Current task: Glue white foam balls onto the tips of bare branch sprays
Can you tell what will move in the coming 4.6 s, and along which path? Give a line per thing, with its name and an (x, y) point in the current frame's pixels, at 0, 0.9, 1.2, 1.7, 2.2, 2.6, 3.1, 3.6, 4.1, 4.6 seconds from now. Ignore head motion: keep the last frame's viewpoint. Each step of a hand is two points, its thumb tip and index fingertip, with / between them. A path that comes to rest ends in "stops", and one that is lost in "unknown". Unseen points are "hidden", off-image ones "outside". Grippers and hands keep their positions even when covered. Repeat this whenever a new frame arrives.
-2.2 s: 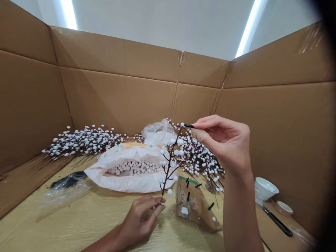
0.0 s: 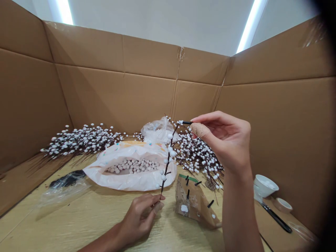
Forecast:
brown branch spray with white balls: (168, 162) (167, 161) (166, 160) (170, 158) (173, 159) (170, 157) (155, 154) (142, 151) (170, 137) (171, 140)
short black glue applicator stick: (186, 122) (193, 119) (206, 116) (223, 198) (219, 213) (220, 218) stops
left hand: (159, 206)/(165, 201) (157, 207)/(164, 200) (159, 206)/(165, 200) (160, 204)/(167, 198) (162, 207)/(168, 200) (161, 206)/(167, 199) (158, 198)/(162, 198) (150, 191)/(154, 196) (140, 174)/(139, 175) (133, 169)/(133, 172)
right hand: (192, 126)/(193, 123) (199, 122)/(200, 119) (211, 119)/(210, 117) (226, 197)/(227, 201) (224, 212)/(221, 213) (223, 207)/(219, 202) (162, 179)/(158, 173) (141, 175)/(142, 178) (168, 158)/(167, 163) (172, 159)/(170, 164)

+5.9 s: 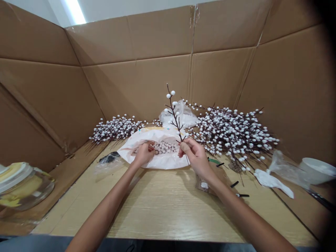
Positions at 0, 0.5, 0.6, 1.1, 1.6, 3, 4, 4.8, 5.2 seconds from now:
brown branch spray with white balls: (177, 124) (172, 123) (171, 122) (169, 127) (166, 123) (162, 131) (160, 133) (159, 137) (160, 135)
white foam ball: hidden (160, 153) (161, 155) (148, 148) (161, 153) (169, 152) (169, 153) stops
left hand: (157, 148)/(155, 145) (160, 152)/(161, 145) (160, 155)/(162, 146) (148, 149)/(151, 142) (160, 155)/(162, 149) (167, 153)/(170, 149) (168, 154)/(169, 151) (170, 156)/(171, 155) (168, 155)/(170, 152)
right hand: (181, 143)/(181, 150) (179, 146)/(179, 153) (178, 147)/(178, 154) (176, 149)/(177, 156) (177, 150)/(177, 159) (176, 152)/(180, 160) (176, 155)/(180, 161) (174, 157)/(175, 163) (173, 155)/(174, 161)

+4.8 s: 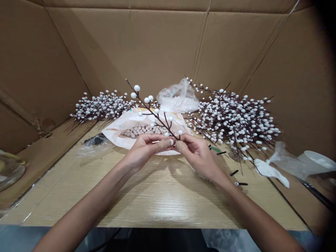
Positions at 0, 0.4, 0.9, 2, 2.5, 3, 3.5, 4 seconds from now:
brown branch spray with white balls: (159, 118) (161, 115) (147, 118) (129, 117) (122, 117) (119, 124) (91, 108) hidden
white foam ball: (172, 142) (170, 140) (155, 145) (132, 141) (125, 142) (115, 139) (79, 136) hidden
left hand: (173, 143)/(173, 140) (171, 141)/(172, 137) (155, 128)/(157, 121) (135, 115)/(137, 115) (128, 114)/(131, 117) (121, 114)/(125, 115) (105, 94)/(108, 100) unknown
right hand: (177, 143)/(177, 151) (176, 141)/(176, 149) (162, 151)/(161, 156) (159, 142)/(160, 148) (141, 140)/(137, 141) unknown

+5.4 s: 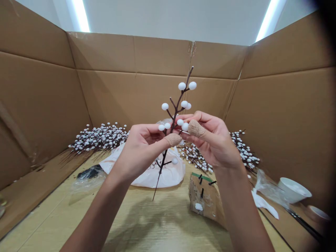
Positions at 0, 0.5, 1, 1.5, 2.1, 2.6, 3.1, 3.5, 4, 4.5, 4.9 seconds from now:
brown branch spray with white balls: (171, 131) (169, 130) (167, 129) (165, 128) (167, 126) (175, 126) (180, 126) (198, 121) (199, 122) (207, 124) (209, 122)
white foam ball: (185, 127) (181, 129) (178, 129) (174, 129) (174, 127) (181, 129) hidden hidden hidden hidden hidden
left hand: (185, 139)/(184, 135) (183, 139)/(179, 140) (182, 137)/(178, 138) (180, 136)/(173, 139) (177, 135)/(175, 137) (183, 136)/(178, 140) (188, 135)/(183, 141) (164, 142)/(156, 138) (141, 168)/(134, 169) (139, 165)/(135, 165) (138, 165)/(136, 160)
right hand: (188, 124)/(191, 128) (183, 126)/(186, 130) (179, 126)/(183, 131) (174, 127)/(178, 131) (176, 126)/(177, 126) (186, 116)/(178, 116) (179, 117)/(177, 116) (197, 111)/(194, 112) (197, 114)/(195, 117) (204, 116)/(200, 120) (206, 117)/(199, 122)

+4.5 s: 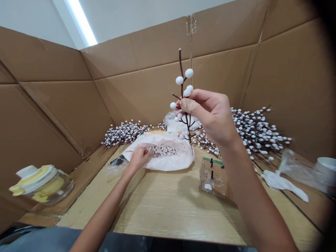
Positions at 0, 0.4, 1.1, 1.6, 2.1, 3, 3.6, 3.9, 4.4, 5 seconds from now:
brown branch spray with white balls: (185, 109) (186, 106) (185, 111) (180, 112) (174, 116) (173, 116) (174, 115) (174, 115) (175, 115) (173, 117)
white foam ball: hidden hidden (156, 136) (155, 105) (156, 105) (157, 107) (160, 107) stops
left hand: (152, 152)/(149, 153) (152, 153)/(150, 149) (153, 134)/(155, 128) (150, 105)/(149, 97) (151, 104)/(153, 99) (154, 104)/(155, 102) (157, 104)/(157, 103) (158, 104)/(158, 104) (161, 105)/(159, 105) (162, 107)/(160, 106)
right hand: (180, 101)/(178, 105) (180, 102)/(178, 108) (178, 103)/(175, 109) (175, 104)/(171, 106) (170, 111)/(167, 115) (170, 112)/(165, 116) (169, 111)/(163, 113) (170, 110)/(163, 111) (171, 111)/(164, 112) (169, 113)/(167, 119)

